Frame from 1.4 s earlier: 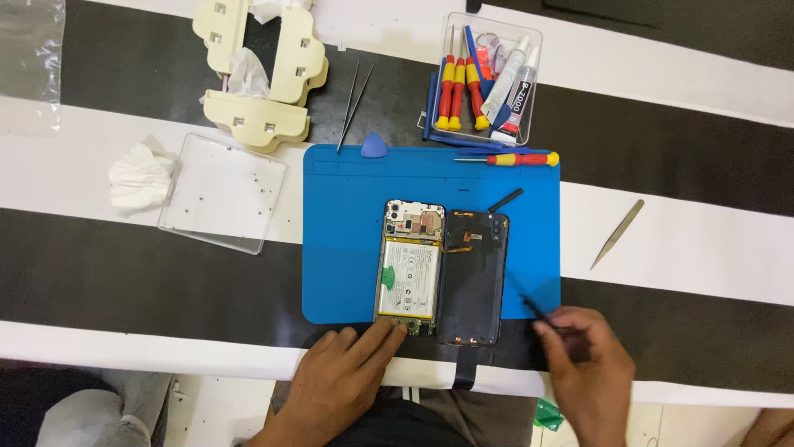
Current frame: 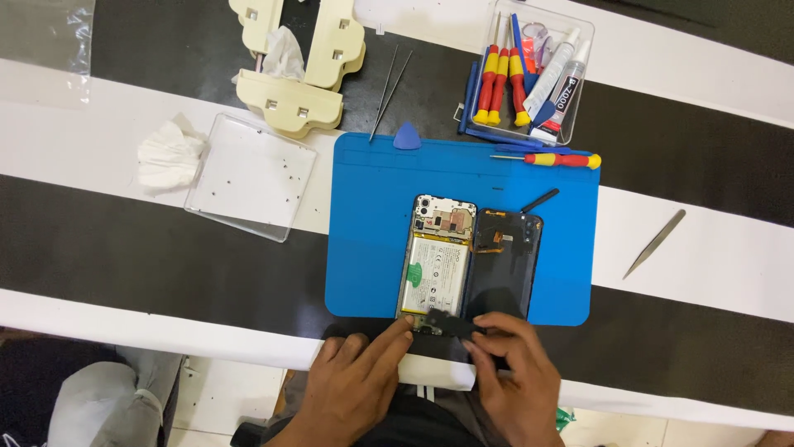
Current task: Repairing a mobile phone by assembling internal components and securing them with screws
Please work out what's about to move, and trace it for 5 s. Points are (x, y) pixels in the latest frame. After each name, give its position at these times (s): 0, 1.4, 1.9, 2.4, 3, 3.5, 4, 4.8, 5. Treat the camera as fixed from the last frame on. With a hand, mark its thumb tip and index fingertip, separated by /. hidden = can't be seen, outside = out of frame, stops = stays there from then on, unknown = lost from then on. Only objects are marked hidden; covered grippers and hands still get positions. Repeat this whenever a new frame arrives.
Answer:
black loudspeaker module: (452, 324) (568, 293) stops
flat silver tweezers: (655, 242) (655, 242) (655, 242) (655, 242) (655, 242) (653, 227) (506, 321) (497, 328) (497, 329)
left hand: (392, 357)/(408, 335) (406, 362)/(426, 322) (408, 356)/(426, 323) (413, 355)/(425, 323) (409, 358)/(426, 323) stops
right hand: (473, 343)/(477, 343) (472, 340)/(473, 327) (466, 357)/(460, 332) (458, 350)/(454, 324) (535, 323)/(520, 321) (653, 255)/(660, 256) (496, 331)/(493, 320) (480, 324)/(474, 330) (479, 326)/(472, 327)

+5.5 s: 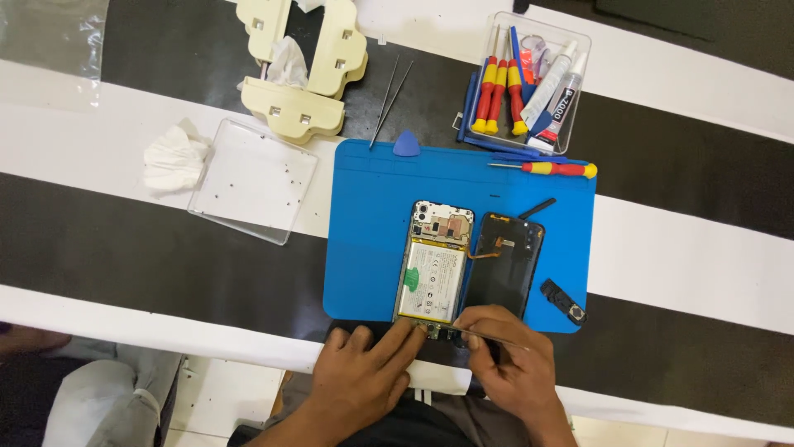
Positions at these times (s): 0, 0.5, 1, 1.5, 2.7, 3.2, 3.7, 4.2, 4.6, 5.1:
black loudspeaker module: (562, 302) (562, 302) (562, 302) (563, 311) (417, 330) (415, 333) (418, 336) (423, 350) stops
flat silver tweezers: (488, 337) (635, 333) (640, 279) stops
left hand: (405, 364)/(421, 330) (400, 365)/(421, 327) (404, 361)/(420, 340) (401, 363)/(414, 331) (377, 370)/(397, 340) (381, 377)/(401, 352) (381, 382)/(403, 355) (402, 361)/(401, 340) (401, 362)/(399, 341) (394, 358)/(397, 348)
right hand: (471, 334)/(466, 334) (597, 322)/(597, 324) (651, 294)/(659, 285) (564, 332)/(576, 311) (429, 344)/(433, 330) (431, 343)/(435, 329) (434, 347)/(448, 328) (442, 367)/(452, 348) (454, 366)/(458, 348) (456, 362)/(454, 354)

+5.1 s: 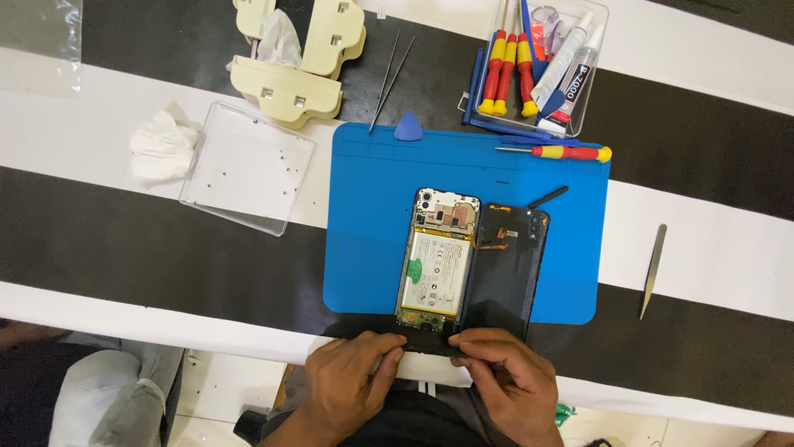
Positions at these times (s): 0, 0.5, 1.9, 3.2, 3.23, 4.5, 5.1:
black loudspeaker module: (428, 344) (429, 347) (429, 356) (442, 342) (442, 342) (439, 331) (441, 339)
left hand: (399, 351)/(401, 340) (398, 350)/(395, 345) (414, 351)/(422, 301) (416, 351)/(427, 336) (416, 351)/(427, 335) (414, 334)/(421, 309) (412, 335)/(422, 313)
right hand: (462, 355)/(460, 347) (465, 354)/(460, 329) (432, 390)/(435, 389) (467, 351)/(464, 335) (467, 351)/(464, 335) (476, 337)/(473, 322) (475, 343)/(472, 331)

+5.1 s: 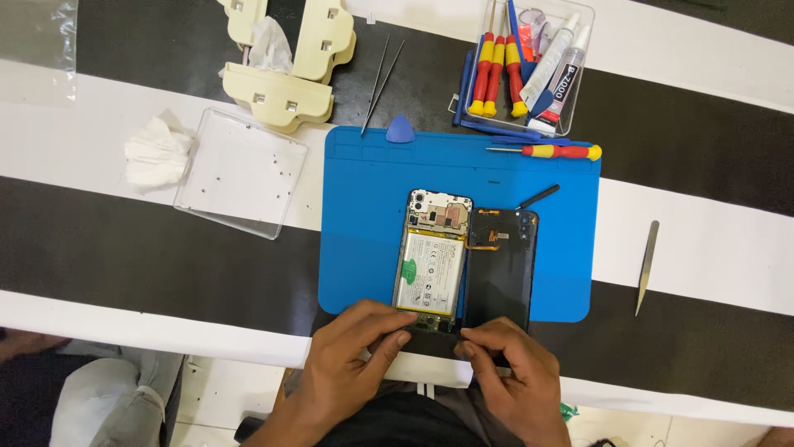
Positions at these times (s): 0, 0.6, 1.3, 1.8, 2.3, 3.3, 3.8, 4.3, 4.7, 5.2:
black loudspeaker module: (433, 339) (433, 334) (434, 318) (430, 322) (430, 323) (425, 331) stops
left hand: (404, 335)/(414, 314) (402, 332)/(415, 310) (393, 324)/(402, 311) (396, 326)/(405, 312) (398, 330)/(405, 316) (394, 335)/(397, 313) (397, 330)/(400, 309) (398, 336)/(399, 314) stops
right hand: (468, 342)/(464, 331) (465, 343)/(463, 336) (475, 336)/(474, 329) (466, 337)/(467, 329) (465, 341)/(465, 331) (455, 343)/(452, 323) (460, 339)/(452, 311) stops

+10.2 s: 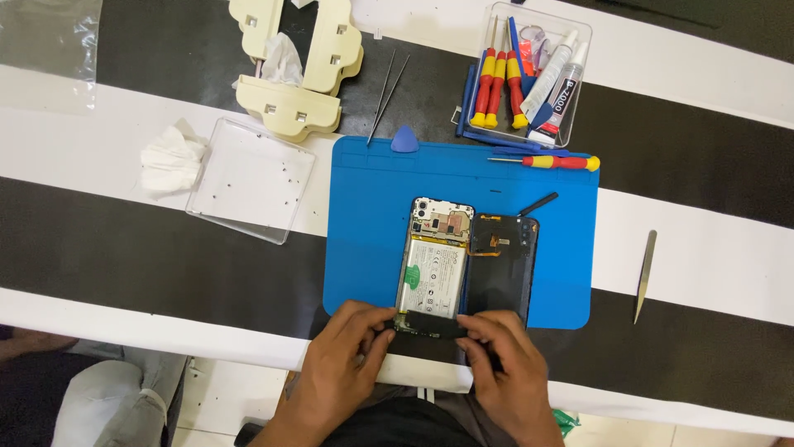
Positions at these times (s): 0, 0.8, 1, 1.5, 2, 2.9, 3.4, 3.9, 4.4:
left hand: (390, 333)/(394, 310) (390, 333)/(395, 314) (390, 333)/(395, 313) (392, 333)/(396, 316) (390, 333)/(394, 316) (415, 351)/(433, 330) stops
right hand: (467, 340)/(461, 318) (457, 339)/(448, 319) (455, 339)/(447, 318) (453, 342)/(445, 320) (453, 344)/(446, 318) (476, 340)/(462, 326) (457, 354)/(454, 323) (451, 349)/(453, 321) (456, 354)/(445, 328)

